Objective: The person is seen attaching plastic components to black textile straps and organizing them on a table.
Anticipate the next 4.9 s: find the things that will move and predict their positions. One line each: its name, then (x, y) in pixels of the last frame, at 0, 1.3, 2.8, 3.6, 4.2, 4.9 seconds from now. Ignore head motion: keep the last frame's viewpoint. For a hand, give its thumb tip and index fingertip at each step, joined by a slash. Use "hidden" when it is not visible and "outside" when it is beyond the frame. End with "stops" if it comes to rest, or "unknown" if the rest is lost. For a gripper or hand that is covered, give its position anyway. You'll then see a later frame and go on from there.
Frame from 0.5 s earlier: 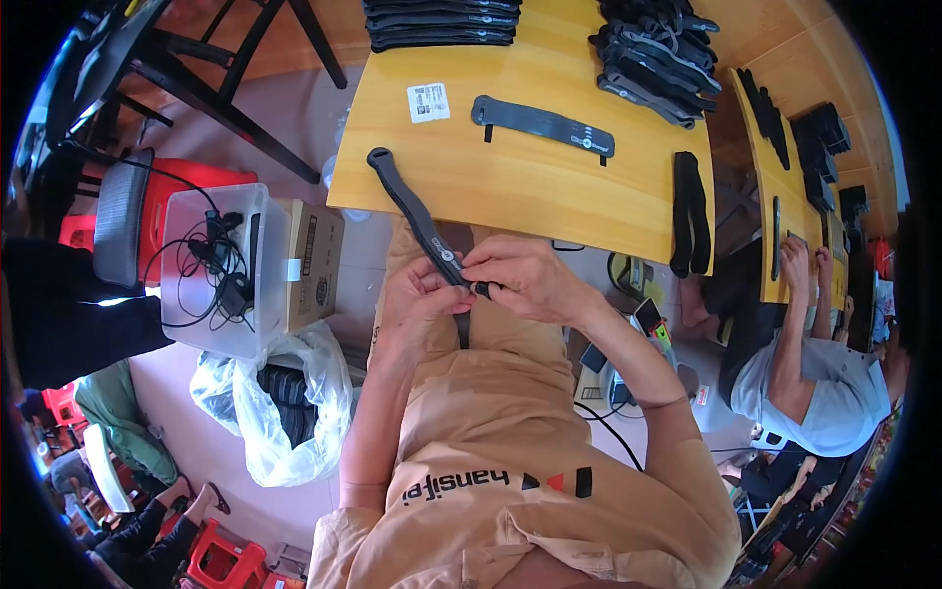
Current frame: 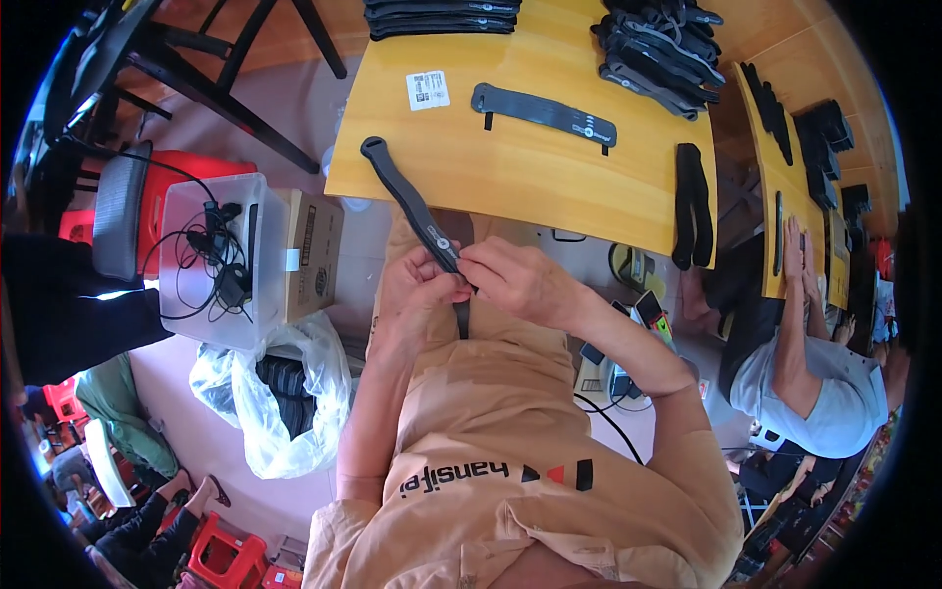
dark gray strap with white logo: (412, 206) (399, 198) (416, 246) (461, 288) (277, 204) (378, 118)
dark gray strap with white logo: hidden hidden (428, 242) (504, 252) (685, 268) (591, 277)
left hand: (459, 277)/(457, 247) (457, 262)/(458, 239) (424, 284)/(428, 317) (399, 312)/(391, 360) (209, 269)/(225, 312) (365, 195)/(390, 217)
right hand: (482, 285)/(479, 271) (474, 264)/(466, 252) (457, 281)/(456, 301) (505, 245)/(496, 286) (744, 226)/(739, 251) (670, 279)/(648, 260)

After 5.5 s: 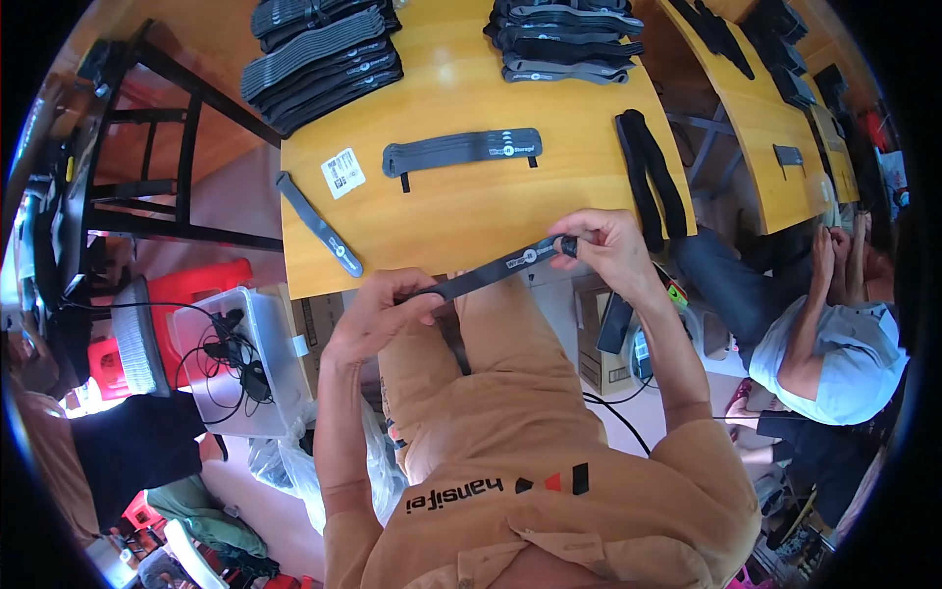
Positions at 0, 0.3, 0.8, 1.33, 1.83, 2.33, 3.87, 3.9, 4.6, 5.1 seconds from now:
dark gray strap with white logo: (486, 274) (464, 217) (463, 169) stops
left hand: (439, 302)/(437, 304) (397, 226)/(400, 228) (388, 180)/(387, 182) (388, 183)/(384, 185) (386, 184)/(385, 186) (385, 182)/(383, 185) (390, 180)/(385, 183) (393, 180)/(388, 182) (386, 179)/(380, 184) (385, 174)/(379, 182)
right hand: (575, 243)/(550, 230) (556, 205)/(550, 200) (548, 160)/(540, 151) (553, 169)/(545, 153) (551, 169)/(546, 156) (548, 168)/(545, 155) (552, 168)/(555, 154) (554, 168)/(557, 154) (548, 168)/(552, 155) (547, 164)/(551, 153)

